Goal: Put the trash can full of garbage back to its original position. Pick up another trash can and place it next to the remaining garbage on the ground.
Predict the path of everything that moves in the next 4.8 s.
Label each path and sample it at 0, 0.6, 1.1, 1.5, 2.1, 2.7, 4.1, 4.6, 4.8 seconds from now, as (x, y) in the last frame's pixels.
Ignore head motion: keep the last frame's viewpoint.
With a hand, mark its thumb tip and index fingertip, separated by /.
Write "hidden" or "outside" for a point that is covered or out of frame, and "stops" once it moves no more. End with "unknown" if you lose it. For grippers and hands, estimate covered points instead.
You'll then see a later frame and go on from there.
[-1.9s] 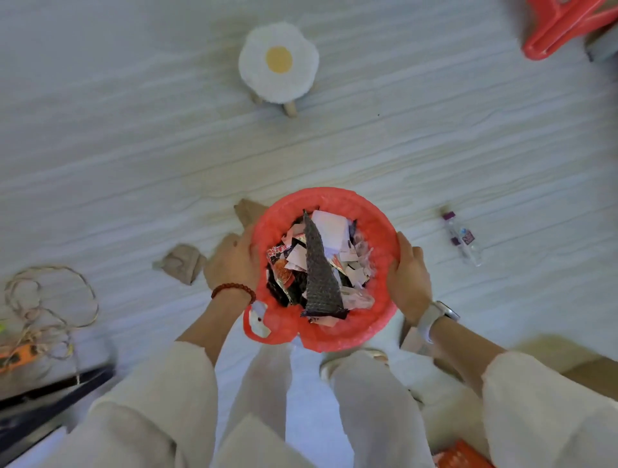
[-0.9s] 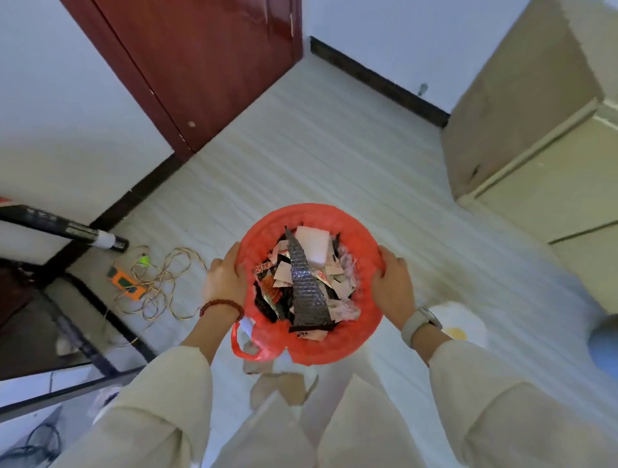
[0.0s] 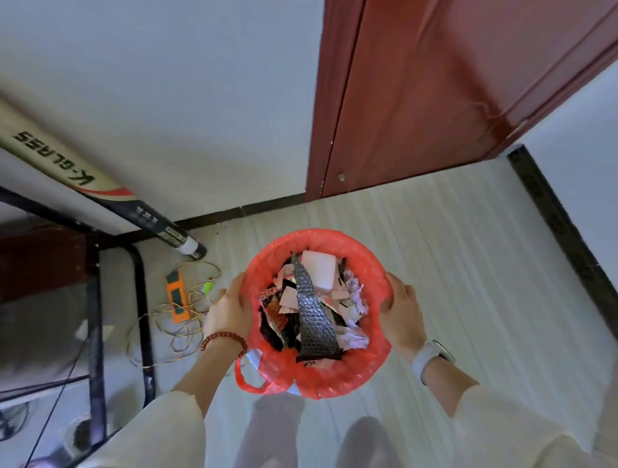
pink mesh trash can with red liner: (317, 312) (265, 234) (263, 223) (263, 223) hidden hidden hidden hidden hidden
left hand: (242, 289)/(243, 268) (234, 237)/(223, 223) (264, 228)/(257, 215) (369, 242)/(368, 226) outside outside outside outside unknown
right hand: (387, 298)/(386, 271) (302, 225)/(301, 209) (307, 220)/(303, 215) (428, 249)/(419, 240) outside outside outside outside outside

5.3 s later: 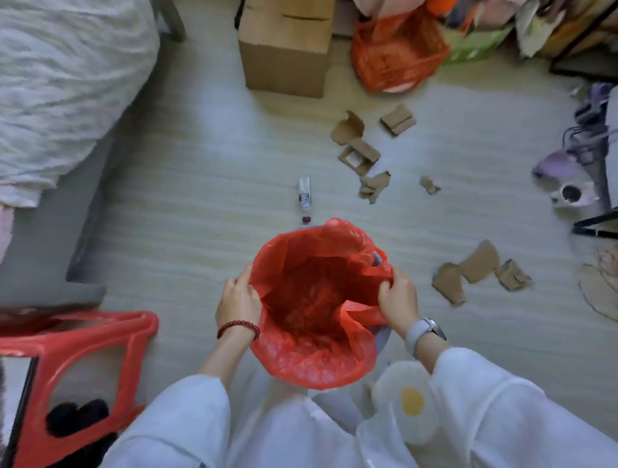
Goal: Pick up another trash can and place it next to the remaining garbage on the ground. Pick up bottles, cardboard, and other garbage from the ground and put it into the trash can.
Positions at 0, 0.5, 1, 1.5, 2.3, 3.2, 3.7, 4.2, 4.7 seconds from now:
blue trash can with red liner: (319, 303) (329, 142) (312, 107) (304, 104) stops
clear plastic bottle with purple cap: (305, 199) (305, 199) (305, 199) (305, 199) (305, 199) (373, 139) (300, 94) (302, 123) (302, 123)
jagged torn cardboard strip: (374, 185) (374, 185) (374, 185) (374, 185) (374, 185) (403, 149) (349, 88) (313, 111) (313, 111)
left hand: (247, 282)/(251, 257) (282, 105)/(282, 89) (286, 87)/(280, 72) (287, 93)/(279, 78) (294, 199)/(317, 199) (367, 139)/(370, 126) (310, 79)/(310, 78) (309, 73)/(310, 71) (363, 122)/(366, 116)
right hand: (389, 282)/(383, 270) (383, 128)/(383, 121) (346, 98)/(350, 90) (332, 100)/(334, 90) (360, 193)/(368, 197) (394, 150)/(393, 152) (346, 80)/(348, 79) (337, 70)/(337, 72) (365, 147)/(371, 144)

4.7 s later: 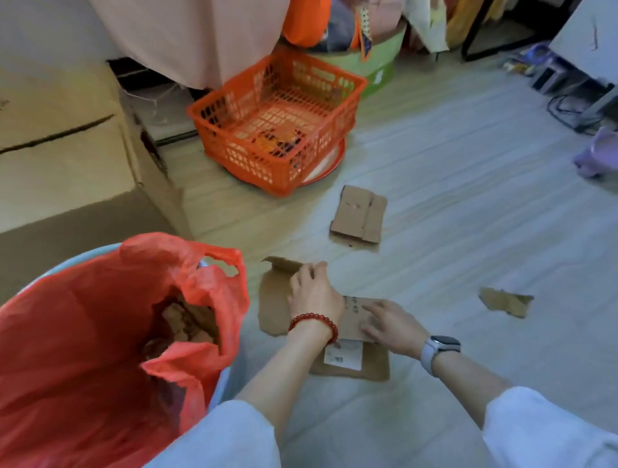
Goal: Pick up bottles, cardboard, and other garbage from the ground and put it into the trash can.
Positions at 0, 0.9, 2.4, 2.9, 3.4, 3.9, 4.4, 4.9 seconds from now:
curled rounded cardboard piece: (278, 294) (292, 155) hidden hidden hidden hidden hidden hidden
flattened small cardboard box with label: (352, 340) (358, 194) outside stops
folded rectangular cardboard piece: (359, 214) (359, 214) (359, 214) (359, 214) (394, 280) (405, 235) (133, 242) (55, 392)
small cardboard scrap: (506, 301) (506, 301) (506, 301) (506, 301) (463, 298) (473, 247) (234, 173) (131, 322)
left hand: (328, 284)/(324, 259) (259, 165)/(263, 126) (215, 204)/(215, 183) (371, 242)/(358, 222) (381, 267)/(378, 248) (390, 237)/(384, 234) (95, 232)/(59, 190) outside
right hand: (360, 323)/(362, 298) (404, 178)/(404, 170) (298, 168)/(280, 172) (483, 290)/(497, 272) (462, 312)/(467, 303) (467, 247)/(470, 243) (235, 182)/(235, 172) (161, 327)/(164, 318)

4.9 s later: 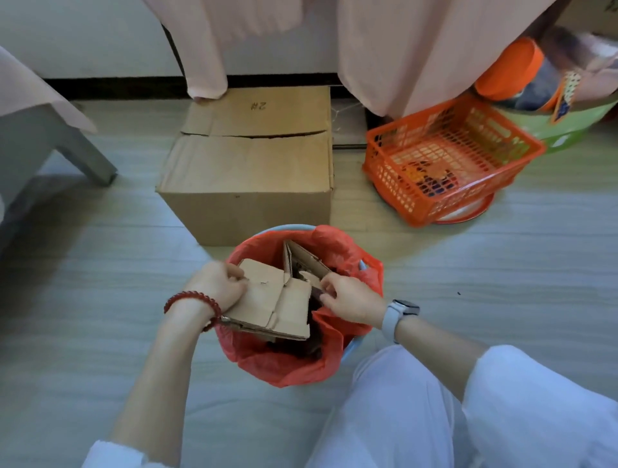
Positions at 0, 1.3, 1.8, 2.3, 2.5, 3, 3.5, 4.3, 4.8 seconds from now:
blue trash can with red liner: (299, 307) (294, 307) (473, 279) outside outside outside stops
folded rectangular cardboard piece: (270, 300) outside stops
left hand: (244, 280)/(243, 273) (257, 280)/(244, 252) (437, 209)/(440, 178) outside outside outside outside outside outside
right hand: (325, 292)/(324, 286) (363, 291)/(371, 262) (605, 304)/(612, 276) outside outside outside outside outside outside

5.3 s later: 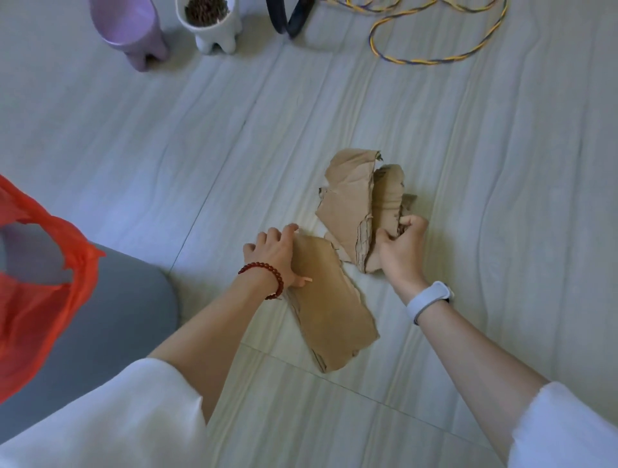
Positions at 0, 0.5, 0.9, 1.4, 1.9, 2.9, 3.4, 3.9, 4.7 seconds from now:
wide folded torn cardboard piece: (357, 207) (377, 260) (359, 314) hidden hidden outside outside stops
long flat torn cardboard piece: (328, 301) (330, 348) (333, 418) outside hidden outside stops
crumpled folded cardboard piece: (407, 207) (432, 251) (438, 283) outside hidden hidden hidden hidden hidden
tiny white paper scrap: hidden hidden hidden hidden hidden (60, 410) hidden hidden outside
left hand: (309, 278)/(295, 227) (311, 318)/(295, 267) (300, 404)/(280, 374) outside/(45, 414) unknown
right hand: (382, 227)/(398, 220) (403, 268)/(411, 258) (407, 307)/(417, 290) (495, 336)/(604, 296) unknown

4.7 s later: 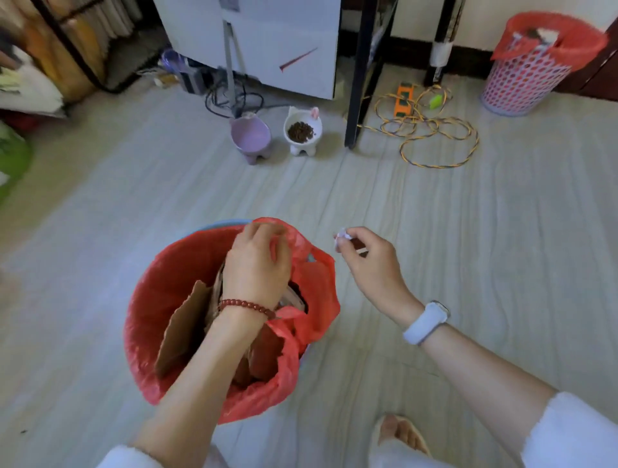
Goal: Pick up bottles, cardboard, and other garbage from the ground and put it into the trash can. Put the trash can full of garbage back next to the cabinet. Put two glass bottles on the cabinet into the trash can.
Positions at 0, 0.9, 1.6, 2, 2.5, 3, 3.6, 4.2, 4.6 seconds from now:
blue trash can with red liner: (230, 320) (407, 450) hidden hidden hidden hidden hidden hidden hidden
left hand: (286, 235)/(290, 228) (136, 373)/(199, 251) unknown
right hand: (344, 236)/(338, 241) outside unknown

